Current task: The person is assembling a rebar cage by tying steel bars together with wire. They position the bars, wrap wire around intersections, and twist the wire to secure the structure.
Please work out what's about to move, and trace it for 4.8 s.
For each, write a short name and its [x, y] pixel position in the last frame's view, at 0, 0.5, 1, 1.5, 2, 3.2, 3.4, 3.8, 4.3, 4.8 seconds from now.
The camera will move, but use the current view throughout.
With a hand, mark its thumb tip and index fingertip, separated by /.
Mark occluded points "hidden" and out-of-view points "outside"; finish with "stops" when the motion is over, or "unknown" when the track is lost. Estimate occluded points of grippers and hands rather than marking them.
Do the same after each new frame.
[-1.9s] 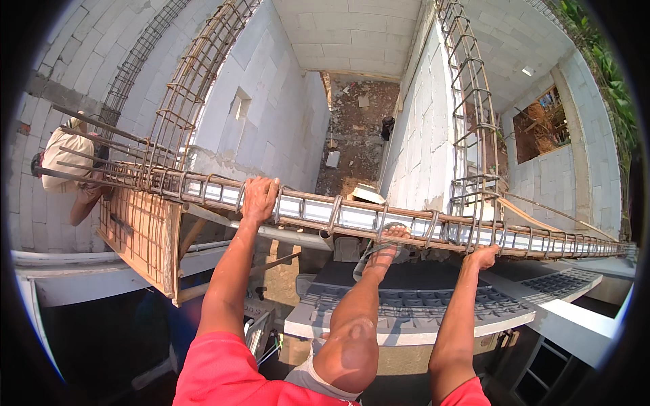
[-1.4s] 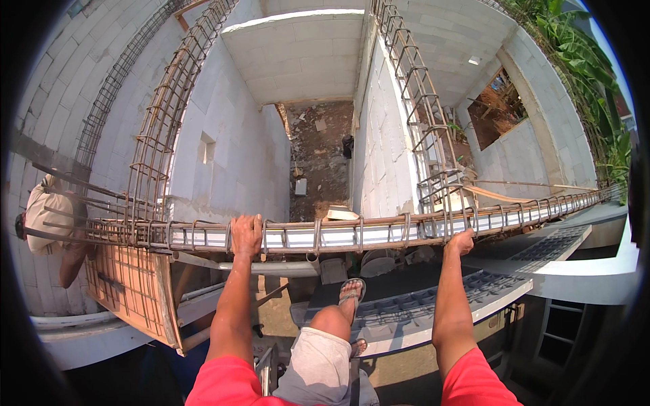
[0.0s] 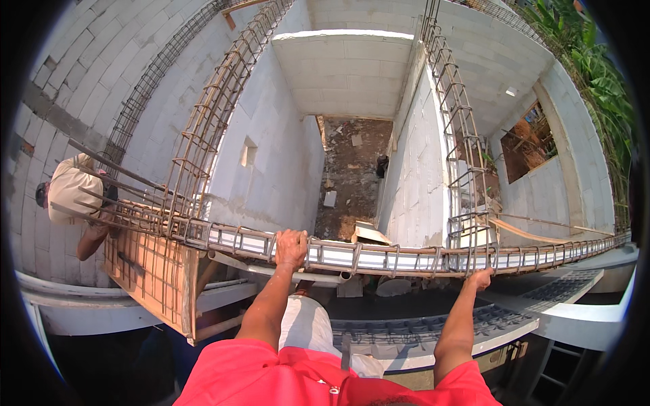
left hand: [305, 234]/[302, 241] [302, 233]/[298, 239] [300, 230]/[294, 236] [300, 231]/[294, 238] [306, 236]/[305, 240] [464, 218]/[458, 220] [483, 223]/[477, 224] [487, 228]/[487, 231] [476, 238]/[481, 235] [463, 245]/[481, 239]
right hand: [491, 266]/[479, 270] [491, 267]/[478, 270] [490, 268]/[480, 269] [492, 267]/[480, 268] [487, 285]/[480, 288] [375, 248]/[378, 250] stops

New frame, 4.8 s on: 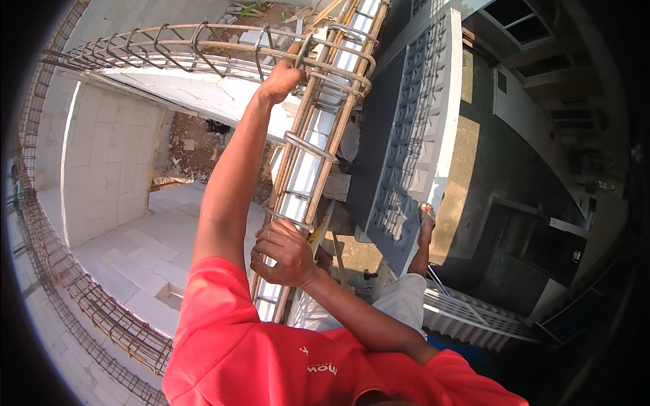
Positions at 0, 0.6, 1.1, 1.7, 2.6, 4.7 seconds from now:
left hand: [308, 79]/[312, 46] [308, 73]/[312, 53] [245, 153]/[248, 132] [248, 354]/[238, 353] [236, 362]/[241, 361] [235, 361]/[240, 362]
right hand: [258, 253]/[262, 253] [260, 251]/[265, 250] [265, 232]/[268, 228] [251, 210]/[257, 201] [252, 229]/[260, 217] [181, 62]/[192, 42]

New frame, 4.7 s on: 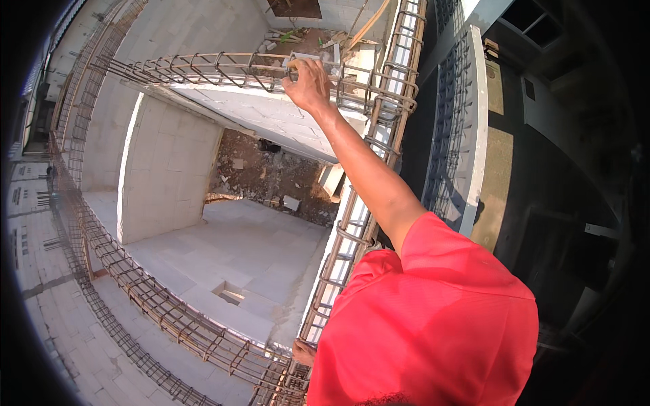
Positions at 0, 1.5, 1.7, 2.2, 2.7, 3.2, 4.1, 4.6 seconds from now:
left hand: [294, 338]/[297, 342] [294, 337]/[305, 346] [294, 334]/[304, 342] [287, 328]/[307, 340] [285, 320]/[297, 336] [287, 319]/[292, 336] [297, 327]/[303, 338] [276, 323]/[287, 333]
right hand: [285, 80]/[291, 66] [299, 71]/[298, 52] [296, 74]/[295, 50] [419, 132]/[413, 139] [373, 120]/[382, 125] [376, 121]/[383, 127] [390, 116]/[390, 122] [393, 121]/[392, 125]

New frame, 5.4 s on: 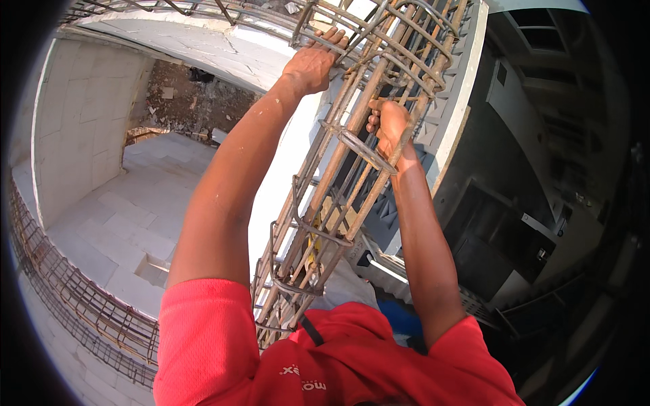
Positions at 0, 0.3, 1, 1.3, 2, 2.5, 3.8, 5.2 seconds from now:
left hand: [327, 66]/[342, 38] [327, 69]/[340, 41] [328, 73]/[338, 50] [329, 75]/[341, 41] [349, 96]/[350, 82] [339, 111]/[369, 78] [345, 94]/[333, 63] [252, 162]/[249, 148]
right hand: [376, 102]/[368, 102] [372, 100]/[370, 107] [376, 108]/[368, 108] [371, 104]/[366, 106] [358, 104]/[355, 108] [359, 87]/[364, 100] [369, 97]/[364, 100] [371, 97]/[364, 97]

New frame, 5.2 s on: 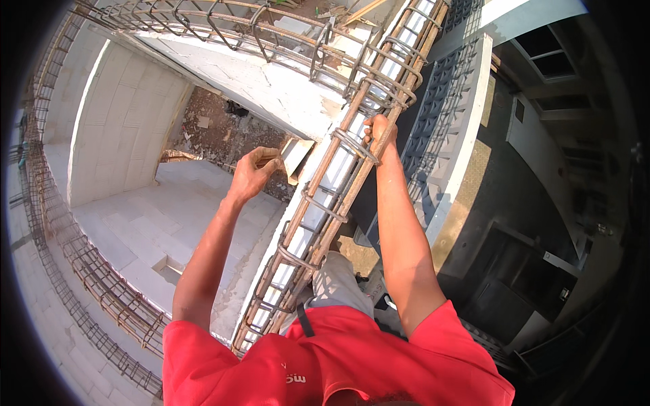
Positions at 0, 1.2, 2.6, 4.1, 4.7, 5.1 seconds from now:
left hand: [276, 162]/[275, 154] [287, 290]/[265, 282] [254, 402]/[253, 391] [267, 395]/[282, 399] outside/[277, 403] [284, 398]/[283, 397]
right hand: [373, 121]/[367, 122] [425, 49]/[413, 61] [217, 351]/[210, 337] [249, 360]/[225, 347] stops

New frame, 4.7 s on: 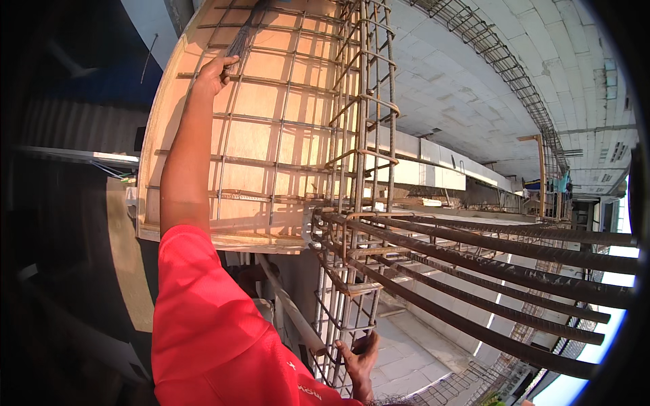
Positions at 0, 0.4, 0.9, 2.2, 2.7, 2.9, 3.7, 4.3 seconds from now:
folded bundle of dark tie wire: [247, 30] [220, 120] [214, 109] outside outside outside outside outside
left hand: [238, 58]/[234, 62] [226, 176]/[230, 177] [222, 102]/[235, 102] [319, 396]/[320, 364] outside outside outside/[434, 405] outside/[438, 401]
right hand: [335, 344]/[365, 333] [332, 338]/[362, 329] [334, 332]/[365, 318] outside/[390, 385] outside outside outside outside

